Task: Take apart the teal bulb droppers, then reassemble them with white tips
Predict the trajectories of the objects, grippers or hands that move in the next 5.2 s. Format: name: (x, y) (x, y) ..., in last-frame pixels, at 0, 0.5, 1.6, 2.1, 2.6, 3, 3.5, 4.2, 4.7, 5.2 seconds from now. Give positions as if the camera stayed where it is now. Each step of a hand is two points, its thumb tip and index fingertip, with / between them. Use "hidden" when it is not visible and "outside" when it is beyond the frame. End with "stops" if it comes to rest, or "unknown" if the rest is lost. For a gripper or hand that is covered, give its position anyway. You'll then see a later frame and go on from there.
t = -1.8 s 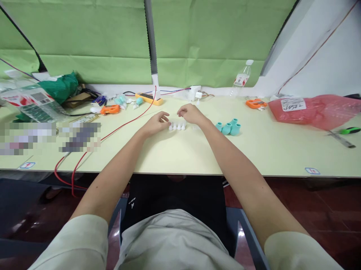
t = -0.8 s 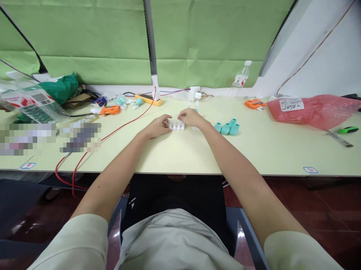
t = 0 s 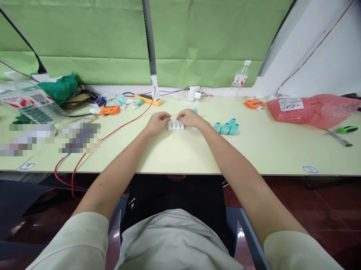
teal dropper bulb: (196, 110) (196, 110) (189, 129) (187, 132) (182, 126) (177, 138) stops
white dropper tip: hidden (196, 103) (175, 116) (174, 120) (156, 108) (164, 113) (175, 116) stops
translucent dropper collar: hidden (195, 107) (181, 122) (178, 125) (177, 128) (177, 131) stops
left hand: (170, 120)/(171, 118) (163, 115)/(165, 116) (173, 113)/(173, 115) (175, 114)/(170, 120) (157, 98)/(154, 109) (166, 106)/(162, 115) (176, 114)/(173, 117) (180, 118)/(176, 116) stops
right hand: (181, 119)/(176, 121) (197, 95)/(193, 94) (176, 114)/(180, 111) (170, 125)/(175, 126) (172, 127)/(172, 127) (172, 135)/(173, 131) (178, 117)/(179, 111) stops

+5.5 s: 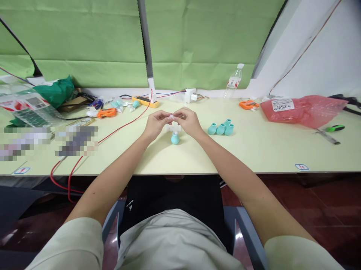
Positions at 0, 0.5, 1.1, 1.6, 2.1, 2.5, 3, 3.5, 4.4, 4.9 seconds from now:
white dropper tip: (171, 118) (172, 118) (167, 114) (164, 113) (164, 113) (164, 114) (166, 114) (174, 118) (165, 112) (164, 128)
left hand: (175, 118)/(172, 117) (176, 119)/(172, 117) (170, 114)/(167, 113) (167, 111)/(164, 111) (166, 112)/(164, 112) (167, 112)/(164, 112) (167, 114)/(168, 112) (173, 119)/(174, 118) (162, 113)/(163, 113) (160, 129)/(162, 128)
right hand: (171, 118)/(174, 117) (172, 118)/(175, 119) (188, 111)/(189, 110) (202, 127)/(199, 127) (201, 128)/(198, 128) (201, 128)/(197, 128) (184, 110)/(187, 110) (175, 120)/(177, 119) (177, 118)/(178, 114) (183, 119)/(180, 117)

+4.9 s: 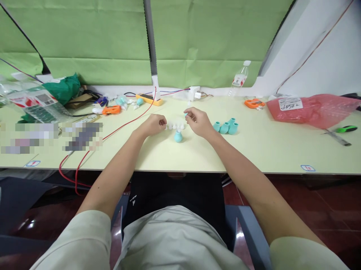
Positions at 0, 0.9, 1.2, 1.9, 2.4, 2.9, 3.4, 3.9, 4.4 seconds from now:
teal dropper bulb: (178, 137) (178, 137) (178, 137) (181, 137) (184, 141) (184, 141) (183, 140) (182, 138) (191, 135)
translucent dropper collar: (179, 130) (179, 130) (178, 129) (181, 126) (181, 129) (180, 128) (180, 126) (180, 126) (187, 124)
left hand: (163, 127)/(166, 126) (163, 122)/(165, 120) (170, 123)/(173, 120) (177, 127)/(175, 124) (179, 130)/(175, 127) (177, 131)/(172, 128) (176, 128)/(174, 124) (175, 127)/(176, 129) (172, 127)/(173, 128)
right hand: (186, 117)/(184, 115) (186, 123)/(182, 119) (180, 137)/(177, 131) (176, 134)/(183, 129) (179, 137)/(185, 133) (179, 136)/(184, 133) (177, 135)/(181, 133) (176, 134)/(182, 132) (186, 130)/(190, 129)

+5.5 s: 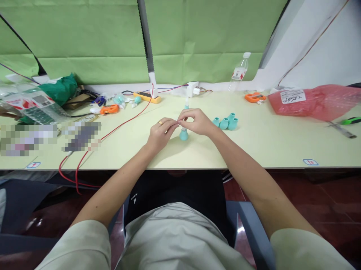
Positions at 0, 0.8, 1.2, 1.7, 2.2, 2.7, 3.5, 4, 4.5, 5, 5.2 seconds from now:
left hand: (176, 125)/(177, 125) (170, 122)/(170, 120) (167, 124)/(168, 122) (167, 124)/(168, 123) (165, 124)/(168, 122) (164, 123)/(168, 122) (166, 127)/(170, 126) (166, 127)/(169, 125) (166, 127)/(169, 125) (182, 133)/(187, 120) (182, 131)/(188, 126)
right hand: (179, 123)/(179, 126) (188, 115)/(188, 115) (201, 123)/(205, 124) (199, 126)/(202, 124) (200, 124)/(202, 124) (204, 123)/(203, 124) (201, 122)/(191, 122) (200, 122)/(191, 122) (202, 121)/(191, 119) (193, 130)/(184, 127) (184, 139)/(182, 134)

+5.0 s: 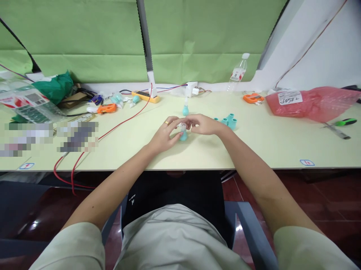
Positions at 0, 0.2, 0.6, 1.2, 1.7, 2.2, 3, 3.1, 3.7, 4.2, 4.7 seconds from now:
teal dropper bulb: (184, 136) (182, 135) (181, 133) (183, 135) (183, 134) (183, 134) (183, 133) (183, 133) (223, 96) (217, 113) (217, 116)
translucent dropper collar: (183, 128) (183, 129) (177, 130) (149, 111) (159, 120) (162, 120) (162, 119) (162, 119) hidden hidden hidden
left hand: (181, 133)/(186, 121) (182, 132)/(187, 127) (179, 130)/(178, 131) (154, 112)/(149, 108) (159, 117)/(161, 117) (162, 117)/(163, 118) (163, 118)/(163, 118) (162, 117)/(163, 118) (156, 115)/(157, 117) (155, 118)/(157, 118) (154, 120)/(157, 118)
right hand: (192, 131)/(183, 127) (183, 140)/(181, 134) (179, 139)/(179, 137) (182, 140)/(176, 136) (182, 140)/(176, 136) (183, 140)/(177, 136) (182, 140)/(177, 136) (182, 140)/(176, 136) (215, 103)/(216, 97) (218, 117)/(214, 116) (219, 117)/(215, 117)

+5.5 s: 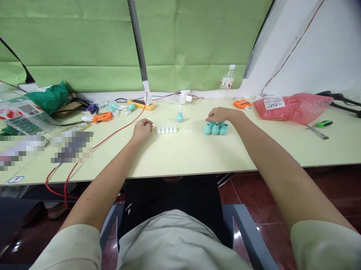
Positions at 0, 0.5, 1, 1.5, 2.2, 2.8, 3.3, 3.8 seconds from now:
teal dropper bulb: (180, 117) (180, 117) (180, 118) (189, 135) (176, 145) (174, 143) stops
white dropper tip: (180, 106) (180, 106) (179, 107) (175, 128) (163, 126) (166, 124) (170, 123) (171, 123)
left hand: (150, 126)/(152, 124) (150, 123)/(152, 124) (148, 121)/(151, 123) (164, 126)/(163, 130) (164, 118)/(160, 131) (166, 121)/(163, 126) (173, 124)/(167, 128) (173, 124)/(168, 128)
right hand: (208, 122)/(210, 122) (188, 111)/(188, 103) (177, 116)/(180, 112) (179, 133)/(181, 131) (171, 145)/(171, 139) (174, 129)/(179, 124) (172, 124)/(178, 125) (172, 125)/(177, 124)

